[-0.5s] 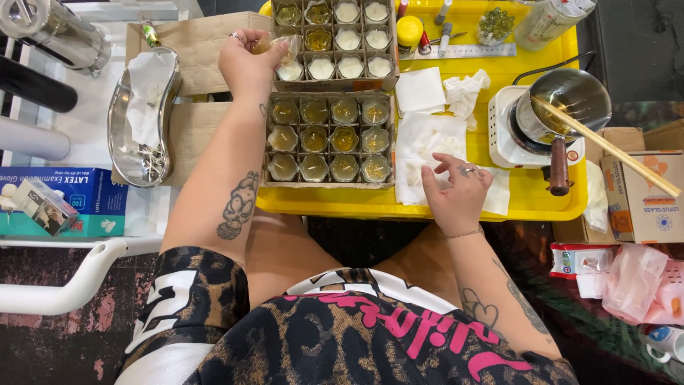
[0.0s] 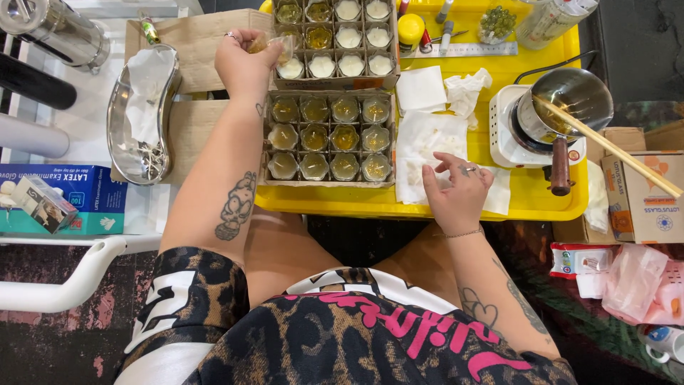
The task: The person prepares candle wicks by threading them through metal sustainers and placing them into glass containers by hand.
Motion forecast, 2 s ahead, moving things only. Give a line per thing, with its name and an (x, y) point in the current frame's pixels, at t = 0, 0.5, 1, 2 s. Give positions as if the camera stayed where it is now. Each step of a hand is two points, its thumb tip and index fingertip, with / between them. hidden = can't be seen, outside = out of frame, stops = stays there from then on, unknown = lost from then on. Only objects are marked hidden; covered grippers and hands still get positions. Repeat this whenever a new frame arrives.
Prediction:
small clear cup of yellow wax: (271, 46) (272, 53) (275, 44) (331, 104)
left hand: (279, 43)/(261, 38) (280, 48)/(261, 42) (276, 37)/(258, 35) (322, 103)/(341, 103)

